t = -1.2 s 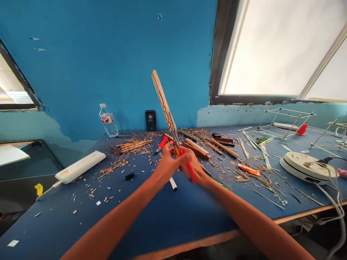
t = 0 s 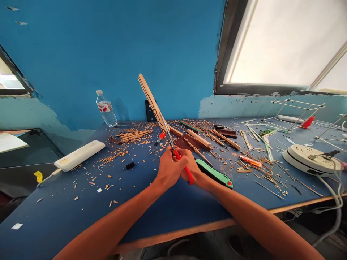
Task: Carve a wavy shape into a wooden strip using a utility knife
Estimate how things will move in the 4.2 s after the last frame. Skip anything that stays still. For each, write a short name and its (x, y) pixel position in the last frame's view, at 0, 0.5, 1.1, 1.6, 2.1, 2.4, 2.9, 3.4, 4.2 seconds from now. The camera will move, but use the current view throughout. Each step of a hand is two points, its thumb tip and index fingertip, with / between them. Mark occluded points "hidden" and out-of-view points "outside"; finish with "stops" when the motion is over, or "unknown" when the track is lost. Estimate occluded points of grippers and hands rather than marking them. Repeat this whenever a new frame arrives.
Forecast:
wooden strip with black wavy pattern: (152, 103) (153, 105) (136, 111) (135, 124) (114, 77) (159, 132) (168, 141) (167, 161) (165, 175)
red and yellow scissors: (178, 155) (178, 155) (186, 152) (180, 165) (198, 169) (185, 176) stops
left hand: (185, 152)/(182, 149) (185, 151)/(182, 150) (155, 120)/(157, 119) (132, 108)/(138, 117) (122, 65)/(126, 84) (166, 106)/(163, 126) (175, 151)/(171, 158) (172, 177)/(174, 181) (174, 193)/(176, 197)
right hand: (164, 154)/(169, 160) (165, 155)/(170, 161) (182, 157)/(190, 157) (175, 172)/(185, 169) (199, 182)/(208, 179) (187, 180)/(189, 172) (166, 173)/(168, 177) (171, 191)/(169, 194) (167, 209)/(166, 212)

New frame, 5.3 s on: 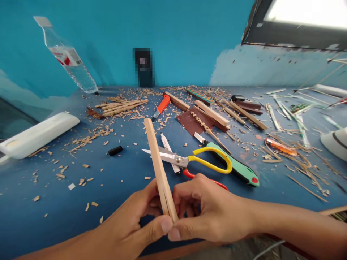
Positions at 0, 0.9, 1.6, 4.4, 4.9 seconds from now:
wooden strip with black wavy pattern: (160, 171) (181, 222) hidden hidden (116, 199)
thin plain wooden sliver: hidden hidden hidden (239, 130) (201, 146)
left hand: (175, 213)/(181, 193) (159, 220)/(174, 205) unknown

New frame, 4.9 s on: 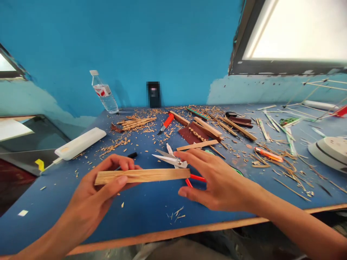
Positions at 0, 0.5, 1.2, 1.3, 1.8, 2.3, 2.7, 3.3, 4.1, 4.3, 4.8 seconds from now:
wooden strip with black wavy pattern: (143, 176) (162, 163) (162, 180) (162, 185) (150, 170) (141, 157) (148, 161) (164, 139) (175, 103) (180, 114) (169, 94)
green and black utility knife: (223, 162) (223, 162) (223, 162) (223, 162) (223, 162) (223, 162) (220, 163) (241, 137) (194, 98) (229, 65) (199, 80)
left hand: (130, 172)/(126, 172) (159, 168)/(160, 157) (162, 161)/(166, 151) (162, 160)/(168, 152) (159, 157)/(168, 157) (147, 146)/(157, 142) (153, 155)/(155, 151) (177, 141)/(175, 134) (189, 99)/(187, 110) (194, 107)/(194, 114) (189, 85)/(182, 91)
right hand: (182, 187)/(174, 157) (178, 180)/(179, 169) (182, 142)/(179, 138) (178, 143)/(175, 132) (185, 149)/(183, 148) (207, 169)/(204, 160) (228, 171)/(218, 158) (230, 144)/(236, 145) (195, 109)/(198, 105) (218, 73)/(220, 80) (192, 95)/(197, 93)

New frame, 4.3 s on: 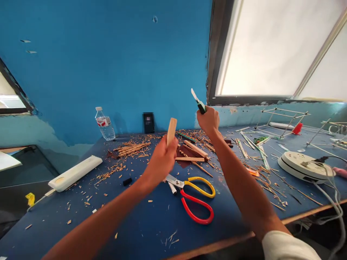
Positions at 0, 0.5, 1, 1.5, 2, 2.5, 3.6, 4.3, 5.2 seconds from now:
wooden strip with black wavy pattern: (170, 141) (161, 130) (160, 119) (160, 109) (170, 135) (164, 104) (161, 125) (166, 119) (163, 127)
green and black utility knife: (201, 106) (179, 122) (188, 112) (187, 118) (202, 110) (179, 118) (202, 107) (180, 126) (175, 130)
left hand: (179, 135)/(180, 140) (173, 124)/(169, 127) unknown
right hand: (196, 109)/(199, 112) (178, 126)/(181, 124) (185, 116)/(189, 115) (178, 119)/(177, 123) (190, 124)/(194, 125) (179, 122)/(184, 123) (195, 112)/(198, 114) (180, 129)/(184, 128) (171, 135)/(177, 134)

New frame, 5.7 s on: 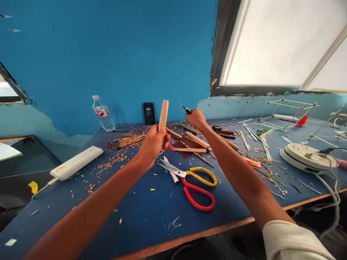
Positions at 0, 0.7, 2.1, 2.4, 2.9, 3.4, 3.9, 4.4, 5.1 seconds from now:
wooden strip with black wavy pattern: (162, 123) (167, 124) (172, 130) (179, 139) (169, 151) (135, 167) (147, 182) (145, 185) (139, 191)
red and yellow scissors: (191, 181) (191, 181) (191, 181) (191, 181) (191, 181) (191, 181) (191, 181) (191, 181) (218, 148)
green and black utility knife: (188, 110) (178, 114) (193, 110) (206, 119) (210, 154) (204, 176) (215, 149) (202, 181) (225, 146)
left hand: (171, 127)/(173, 130) (177, 125)/(178, 127) (172, 130)/(178, 134) (181, 142)/(182, 139) (165, 155)/(161, 139) (143, 150)/(148, 151) (156, 180)/(158, 173) (152, 184)/(155, 177) (139, 191)/(158, 180)
right hand: (185, 115)/(188, 113) (180, 120)/(184, 118) (182, 106)/(184, 114) (198, 112)/(189, 117) (198, 162)/(196, 155) (198, 178)/(198, 171) (209, 157)/(208, 154) (203, 187)/(202, 183) (220, 150)/(228, 152)

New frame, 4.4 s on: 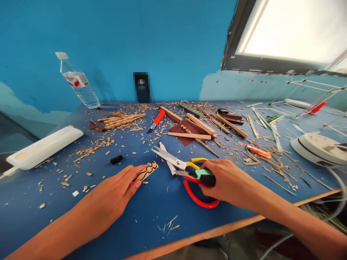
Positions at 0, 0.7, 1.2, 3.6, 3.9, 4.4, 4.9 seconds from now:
wooden strip with black wavy pattern: (133, 181) (126, 187) (131, 189) (140, 193) (143, 198) (144, 194) (144, 192)
red and yellow scissors: (192, 173) (225, 137) (220, 138) stops
green and black utility knife: (203, 176) (233, 136) (221, 150) (198, 166) stops
left hand: (142, 181)/(147, 169) (126, 187)/(150, 173) (142, 190)/(155, 175) (147, 191)/(156, 180) (152, 189)/(156, 181) (154, 188)/(158, 178) (151, 187)/(157, 178)
right hand: (204, 183)/(203, 178) (226, 139)/(234, 143) (211, 151)/(208, 138) (197, 172)/(192, 164) (197, 171)/(193, 162) (200, 173)/(192, 165) (202, 173)/(193, 164)

